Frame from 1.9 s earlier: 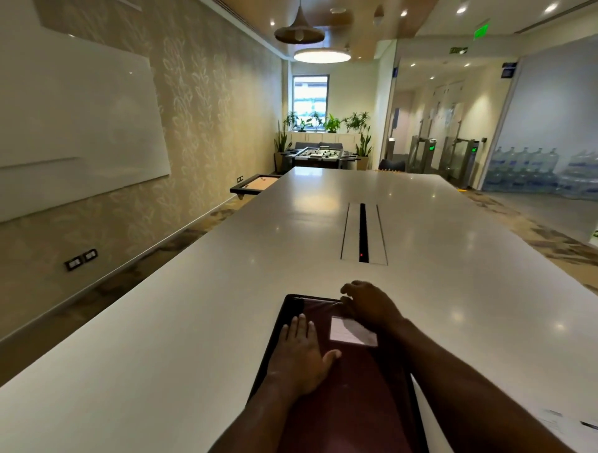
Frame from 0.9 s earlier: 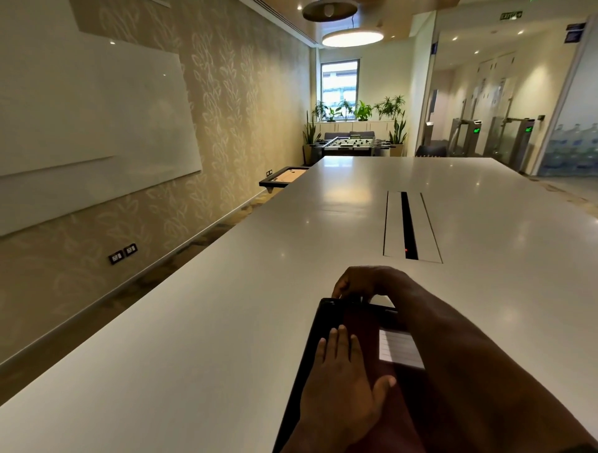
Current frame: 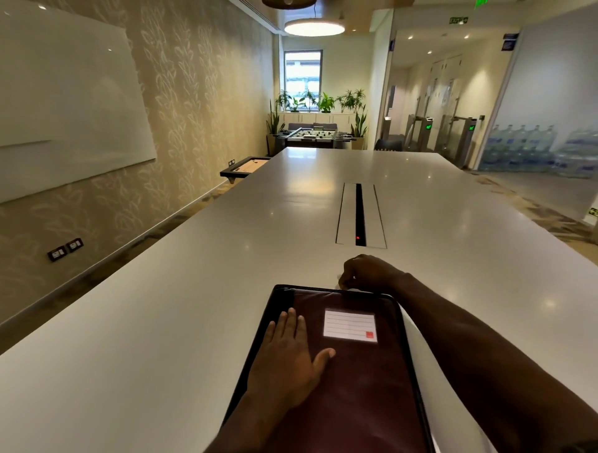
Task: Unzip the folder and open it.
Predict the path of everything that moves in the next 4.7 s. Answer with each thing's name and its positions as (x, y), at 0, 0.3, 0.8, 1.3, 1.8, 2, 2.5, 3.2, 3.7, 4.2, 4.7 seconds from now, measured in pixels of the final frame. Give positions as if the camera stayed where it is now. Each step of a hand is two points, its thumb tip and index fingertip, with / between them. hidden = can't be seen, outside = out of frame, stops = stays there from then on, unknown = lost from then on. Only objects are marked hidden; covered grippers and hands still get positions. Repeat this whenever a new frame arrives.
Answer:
maroon zip folder with black trim: (332, 374) (332, 374) (332, 374) (332, 374) (316, 394) (315, 396) (315, 392) (324, 403) (326, 411) (327, 414) (324, 431)
left hand: (330, 347)/(298, 308) (330, 347)/(297, 310) (340, 352)/(321, 331) (431, 390)/(396, 340) (416, 371)/(400, 347) (420, 369)/(410, 367) (410, 376)/(399, 344) outside outside outside outside
right hand: (345, 286)/(345, 291) (390, 293)/(384, 296) (414, 319)/(401, 320) (409, 319)/(403, 320) (416, 332)/(408, 336) (423, 361)/(415, 363) (433, 405)/(424, 408) (448, 452)/(433, 445) outside outside outside

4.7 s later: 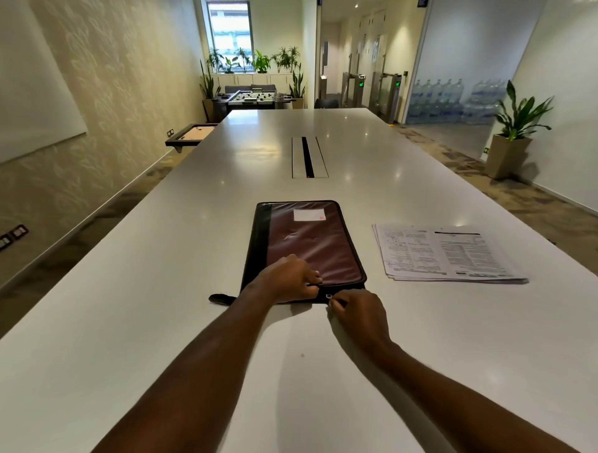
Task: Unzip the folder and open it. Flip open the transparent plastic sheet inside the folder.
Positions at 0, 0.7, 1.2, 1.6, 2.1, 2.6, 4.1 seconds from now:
maroon zip folder with black trim: (303, 246) (303, 244) (306, 244) (308, 243) (273, 244) (247, 243) (298, 239)
transparent plastic sleeve: hidden hidden hidden hidden (290, 256) (282, 262) (303, 263)
left hand: (315, 287)/(319, 282) (320, 283)/(323, 274) (300, 290)/(289, 262) (280, 285)/(274, 264) (228, 259)/(240, 252) (181, 256)/(184, 259) (258, 261)/(263, 240)

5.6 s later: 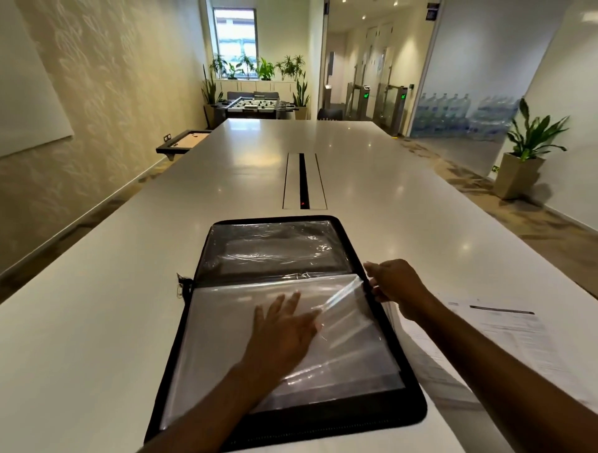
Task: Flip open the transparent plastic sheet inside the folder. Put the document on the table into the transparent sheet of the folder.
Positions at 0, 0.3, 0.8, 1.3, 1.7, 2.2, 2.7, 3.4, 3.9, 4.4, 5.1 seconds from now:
transparent plastic sleeve: (282, 341) (285, 334) (278, 339) (276, 343) (271, 334) (271, 334) (271, 334) (271, 334) (271, 334) (276, 344) (275, 343)
stack of printed papers: (486, 347) (486, 347) (486, 347) (486, 347) (486, 347) (490, 358) (544, 267) (498, 273) (476, 294) (453, 293) (429, 287)
left hand: (316, 322)/(319, 305) (315, 301)/(319, 289) (320, 325)/(324, 306) (327, 350)/(325, 322) (430, 295)/(419, 273) (488, 316)/(452, 296) (482, 241)/(473, 233) (446, 283)/(424, 257) (358, 328)/(349, 331) (356, 297)/(353, 312) (366, 327)/(381, 300)
right hand: (365, 263)/(370, 283) (361, 251)/(353, 283) (351, 256)/(336, 299) (378, 258)/(373, 283) (546, 362)/(549, 391) (540, 378)/(531, 385) (573, 306)/(580, 285) (548, 306)/(544, 318) (497, 321)/(493, 313) (474, 320)/(467, 312) (438, 306)/(441, 294)

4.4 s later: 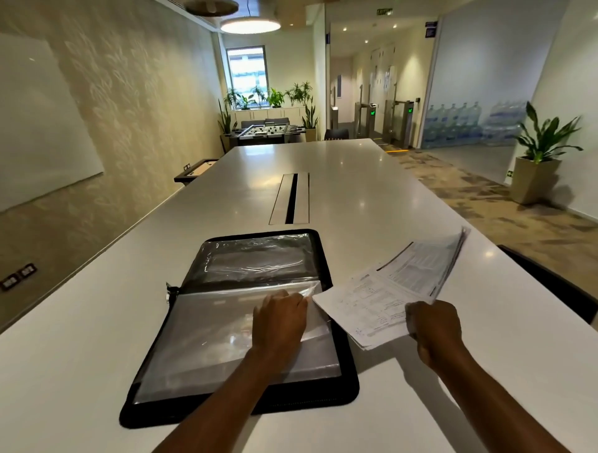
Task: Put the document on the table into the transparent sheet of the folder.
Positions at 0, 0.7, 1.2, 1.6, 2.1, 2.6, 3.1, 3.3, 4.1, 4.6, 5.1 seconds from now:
stack of printed papers: (394, 290) (377, 285) (375, 294) (372, 295) (363, 311) (341, 314) (323, 320) (304, 318) (302, 314) (260, 322) (239, 330)
left hand: (299, 294)/(300, 308) (314, 321)/(328, 297) (324, 326)/(327, 319) (323, 325)/(328, 331) (333, 329)/(335, 332) (333, 328)/(336, 331) (329, 328)/(334, 329) (332, 331)/(336, 331) (318, 342)/(326, 310) (320, 336)/(327, 306) (335, 349)/(329, 310)
right hand: (411, 313)/(405, 305) (383, 301)/(388, 291) (374, 315)/(381, 304) (375, 315)/(383, 307) (350, 333)/(364, 318) (360, 330)/(367, 310) (395, 329)/(387, 313) (375, 325)/(361, 308) (366, 313)/(365, 310) (338, 309)/(336, 313) (328, 302)/(328, 304)

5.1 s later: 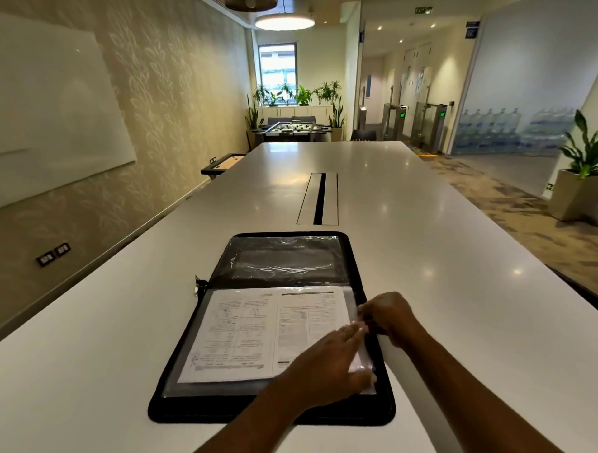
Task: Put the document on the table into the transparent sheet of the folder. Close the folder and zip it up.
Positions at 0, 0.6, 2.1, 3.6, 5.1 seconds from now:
maroon zip folder with black trim: (280, 311) (284, 300) (295, 338) (315, 324) (316, 322)
transparent plastic sleeve: (273, 338) (278, 342) (299, 382) hidden hidden
left hand: (372, 365)/(366, 321) (226, 276)/(220, 279) (220, 312)/(220, 311) (281, 277)/(265, 292) (218, 377)/(245, 363)
right hand: (361, 311)/(361, 314) (348, 268)/(357, 269) (392, 300)/(379, 295) (381, 317)/(382, 315) (255, 382)/(260, 403)

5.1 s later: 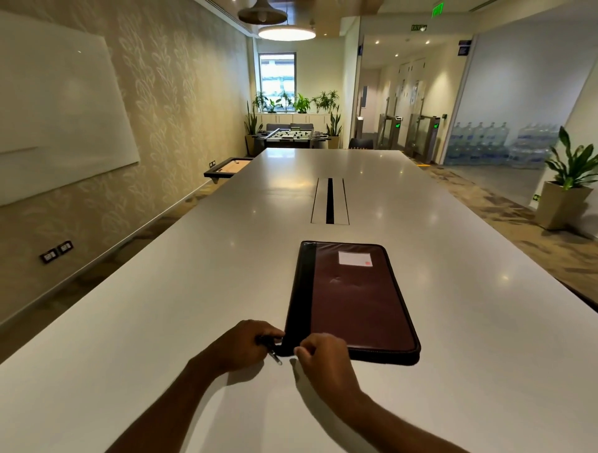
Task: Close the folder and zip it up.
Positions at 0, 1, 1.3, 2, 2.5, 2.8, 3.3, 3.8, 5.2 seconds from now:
maroon zip folder with black trim: (349, 297) (347, 298) (347, 299) (352, 300) (357, 298) (354, 297) (348, 297) (339, 306) (340, 299)
left hand: (263, 346)/(284, 335) (261, 344)/(272, 346) (260, 343)/(270, 346) (285, 333)/(283, 324) (413, 348)/(404, 329) (405, 353)/(395, 344) (398, 375)/(394, 348) (418, 317)/(391, 311) (395, 276)/(385, 257)
right hand: (298, 347)/(304, 364) (301, 353)/(301, 352) (326, 355)/(323, 363) (428, 362)/(432, 377) (425, 348)/(432, 358) (419, 326)/(426, 334) (403, 281)/(409, 284) (394, 266)/(399, 264) (379, 243)/(377, 247)

